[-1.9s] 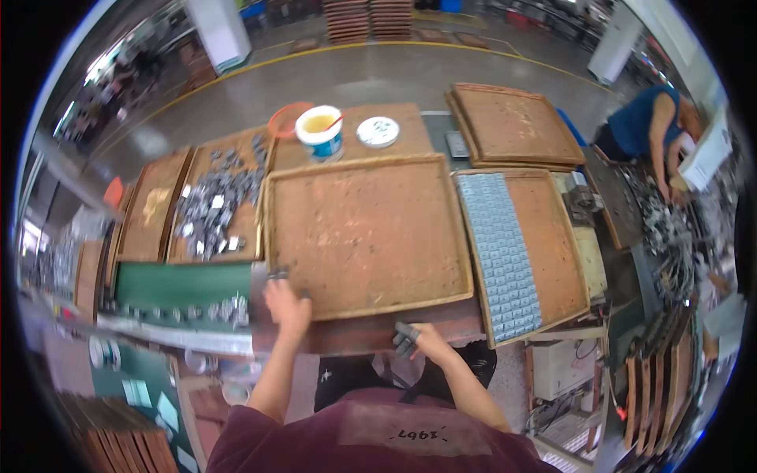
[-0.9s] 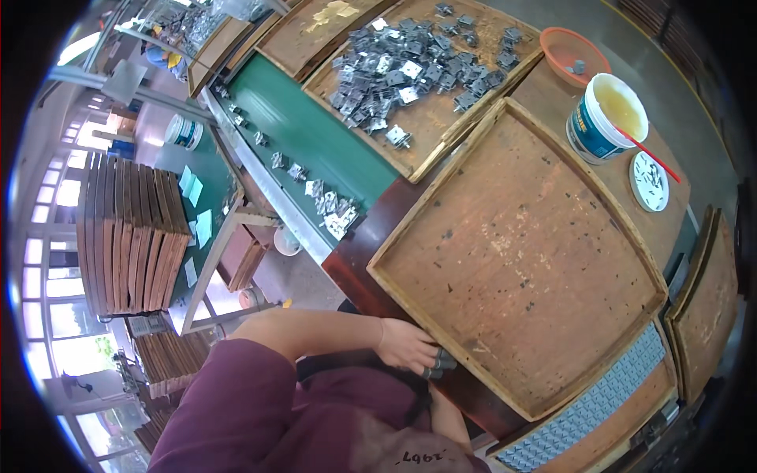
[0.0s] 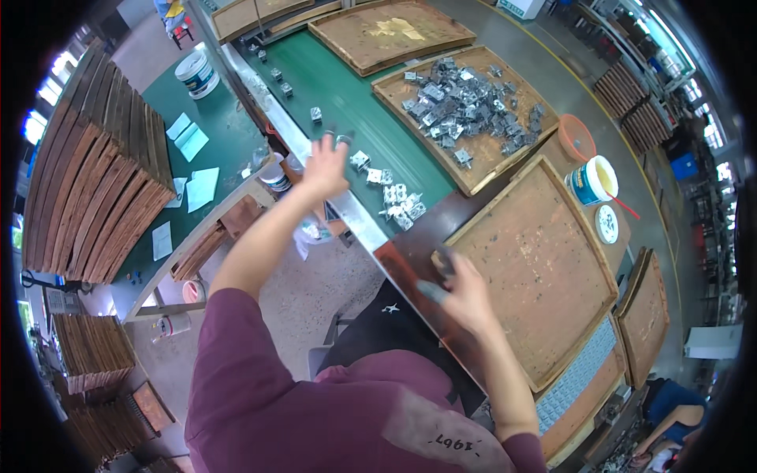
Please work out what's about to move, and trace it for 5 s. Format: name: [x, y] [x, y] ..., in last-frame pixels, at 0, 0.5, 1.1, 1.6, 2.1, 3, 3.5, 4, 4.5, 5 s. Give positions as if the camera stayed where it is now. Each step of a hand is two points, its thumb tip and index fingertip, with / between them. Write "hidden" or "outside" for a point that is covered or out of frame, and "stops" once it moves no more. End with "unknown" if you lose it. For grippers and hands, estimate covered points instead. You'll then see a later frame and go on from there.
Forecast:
bunch of metal switch housings: [396, 199] [401, 191] [561, 267] [562, 284] [562, 289] [570, 277] stops
metal switch housing: [316, 115] [316, 115] [316, 115] [316, 115] [316, 115] [339, 142] [508, 340] [554, 303] [548, 271] [550, 342]
gray cover plate: hidden hidden hidden hidden hidden hidden hidden [598, 341] [589, 364] [551, 371]
left hand: [341, 184]/[346, 155] [375, 205]/[388, 181] [538, 269]/[546, 255] [467, 87]/[456, 64] [494, 128]/[495, 118] [339, 146]/[339, 129] [495, 331]/[506, 332] [540, 305]/[548, 302] [535, 278]/[545, 265] [533, 347]/[545, 330]
right hand: [424, 286]/[443, 253] [399, 214]/[416, 185] [544, 273]/[568, 256] [557, 296]/[574, 290] [556, 301]/[575, 297] [552, 357]/[564, 350] [592, 373]/[592, 373] [600, 341]/[599, 344] [591, 362]/[597, 357] [549, 371]/[557, 361]

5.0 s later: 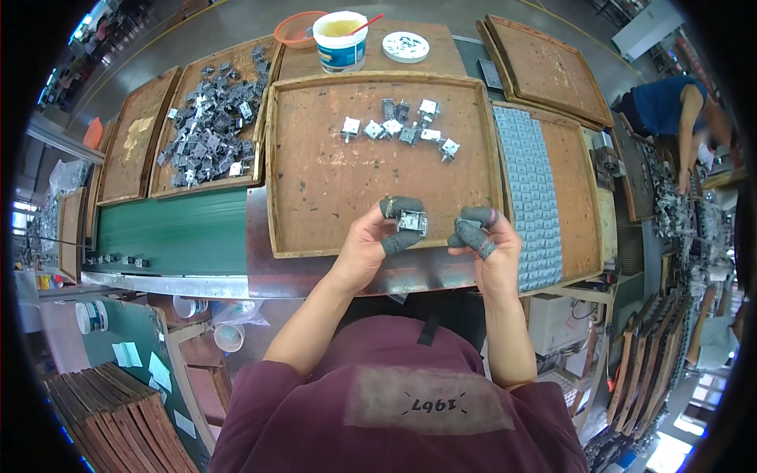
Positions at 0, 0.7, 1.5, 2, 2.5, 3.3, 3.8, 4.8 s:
metal switch housing: [410, 221] [435, 257] [448, 248] [437, 239] [444, 259] [345, 249] [459, 220] [490, 220]
gray cover plate: [468, 227] [448, 261] [456, 251] [442, 246] [400, 248] [347, 251] [460, 225] [489, 223]
left hand: [412, 235]/[413, 205] [423, 270]/[432, 244] [434, 262]/[445, 228] [433, 266]/[440, 210] [446, 290]/[460, 235] [357, 261]/[345, 222] [444, 234]/[453, 210] [437, 153]/[440, 146]
right hand: [463, 231]/[466, 212] [446, 269]/[456, 251] [455, 265]/[461, 246] [447, 263]/[453, 243] [430, 286]/[448, 270] [439, 255]/[447, 243] [528, 210]/[530, 203] [549, 129]/[551, 125]

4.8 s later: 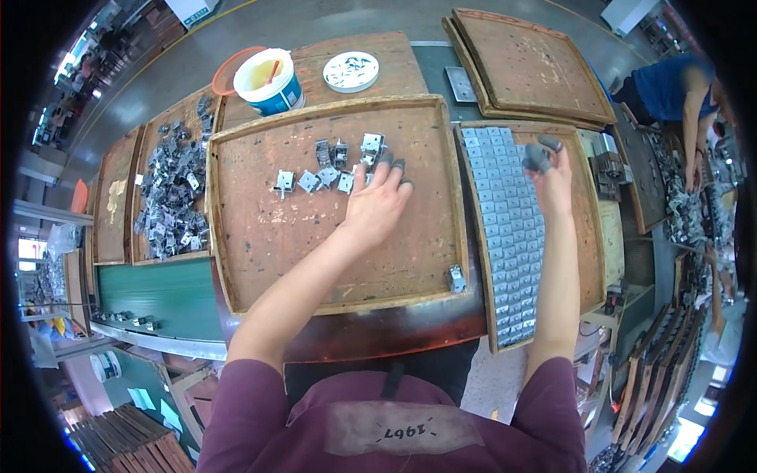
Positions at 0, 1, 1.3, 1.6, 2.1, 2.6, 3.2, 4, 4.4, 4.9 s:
metal switch housing: hidden [397, 348] [408, 334] [404, 342] [427, 310] [445, 281] stops
metal switch housing: [383, 217] [383, 217] [383, 217] [383, 217] [383, 217] [383, 217] [382, 196] [364, 372] [393, 362] [402, 339]
gray cover plate: [535, 158] [419, 349] [418, 336] [411, 346] [432, 310] [445, 285] [448, 284] [448, 284] hidden hidden
gray cover plate: hidden hidden hidden hidden hidden [520, 152] [522, 224] [422, 337] [418, 338] [414, 327]
left hand: [394, 200]/[397, 191] [392, 350]/[405, 323] [407, 351]/[412, 302] [419, 351]/[413, 303] [425, 326]/[435, 284] [435, 298]/[442, 274] [365, 204]/[377, 193] [371, 350]/[375, 320] [389, 353]/[402, 332] [410, 340]/[408, 295]
right hand: [535, 147]/[539, 139] [424, 349]/[437, 332] [428, 335]/[431, 324] [409, 348]/[433, 320] [440, 317]/[451, 301] [524, 151]/[524, 151] [522, 215]/[521, 204] [412, 354]/[432, 332] [424, 350]/[426, 335] [423, 341]/[426, 321]

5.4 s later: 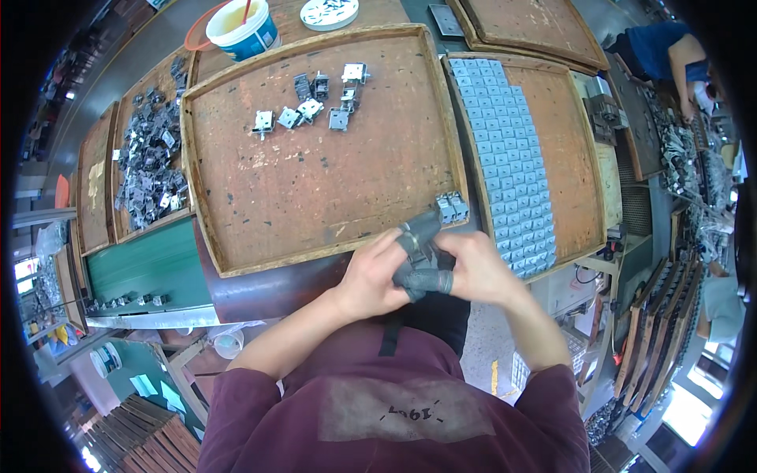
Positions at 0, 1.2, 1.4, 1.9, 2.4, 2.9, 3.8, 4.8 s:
metal switch housing: [423, 257] [424, 219] stops
metal switch housing: [338, 119] [340, 132] [357, 165] [380, 275] [395, 273] [416, 268] [408, 222] [408, 222]
metal switch housing: hidden [166, 303] [166, 303] [166, 303] [166, 303] [166, 303] [166, 303] [222, 279]
gray cover plate: hidden [491, 186] [461, 221] [411, 266] [408, 268] [413, 248] [421, 220] hidden
gray cover plate: hidden hidden hidden hidden hidden hidden [545, 99] [408, 259]
left hand: [424, 275]/[429, 226] [339, 142]/[339, 129] [362, 179]/[358, 156] [373, 282]/[383, 249] [400, 281]/[392, 232] [412, 283]/[420, 238] [337, 267]/[344, 240] [240, 273]/[231, 247]
right hand: [422, 269]/[439, 247] [485, 176]/[487, 161] [452, 224]/[460, 202] [413, 280]/[419, 258] [415, 279]/[421, 261] [414, 278]/[426, 258] [542, 95]/[545, 89] [413, 260]/[423, 226]

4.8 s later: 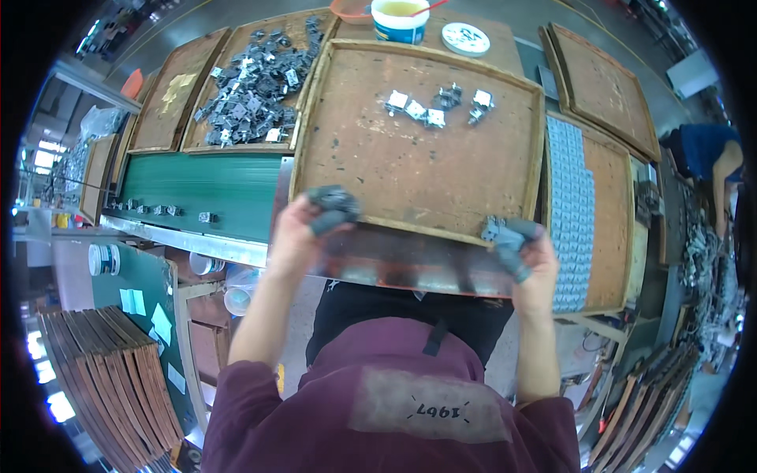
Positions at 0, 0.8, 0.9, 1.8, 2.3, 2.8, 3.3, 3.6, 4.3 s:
metal switch housing: [337, 203] [488, 258] [486, 260] [470, 225] [479, 224] stops
metal switch housing: hidden [438, 118] [438, 118] [438, 118] [456, 141] [474, 165] [506, 203] stops
gray cover plate: [509, 240] [491, 262] [488, 258] [469, 229] [479, 228] [479, 228] hidden hidden hidden
gray cover plate: hidden hidden hidden hidden [602, 178] [551, 227] [571, 266] [565, 273] [560, 271]
left hand: [334, 215]/[332, 189] [467, 285]/[480, 235] [471, 278]/[484, 226] [447, 237]/[469, 217] [426, 135]/[428, 123] [449, 167]/[451, 156] [464, 211]/[494, 197] [485, 193]/[503, 190] [382, 171]/[373, 160]
right hand: [504, 248]/[515, 225] [487, 272]/[496, 260] [477, 276]/[494, 264] [593, 179]/[592, 182] [602, 172]/[603, 172] [554, 220]/[556, 207] [577, 260]/[580, 245] [573, 269]/[576, 254] [568, 267]/[566, 252]

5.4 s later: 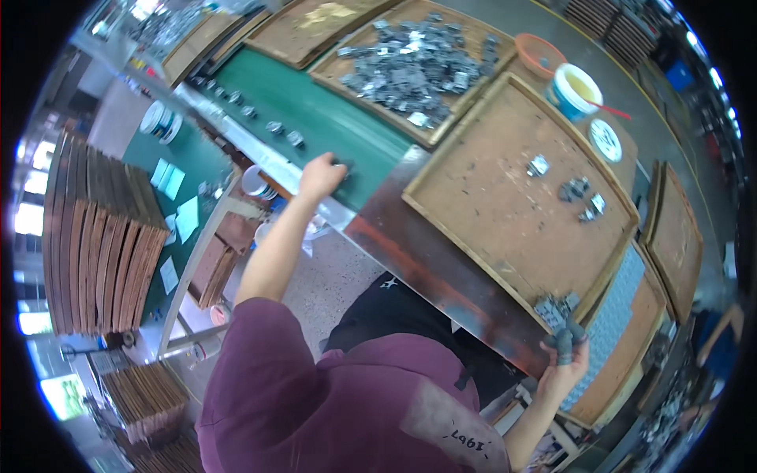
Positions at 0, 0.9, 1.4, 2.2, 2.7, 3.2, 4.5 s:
metal switch housing: [341, 168] [543, 329] [554, 320] [532, 293] [542, 296] stops
metal switch housing: [570, 302] [570, 302] [570, 302] [570, 302] [569, 299] [563, 266] [559, 267]
gray cover plate: [559, 342] [552, 341] [555, 330] [533, 297] [541, 299] stops
gray cover plate: hidden hidden hidden hidden [631, 315] [604, 351] [573, 353]
left hand: [344, 170]/[339, 163] [518, 330]/[535, 310] [530, 333]/[563, 294] [503, 287]/[526, 287] [559, 287]/[569, 292] [553, 259]/[560, 257] [548, 264]/[555, 250]
right hand: [564, 335]/[572, 323] [532, 345]/[550, 336] [532, 334]/[551, 327] [630, 326]/[628, 325] [629, 314]/[629, 315] [612, 353]/[616, 343] [577, 351]/[585, 342]

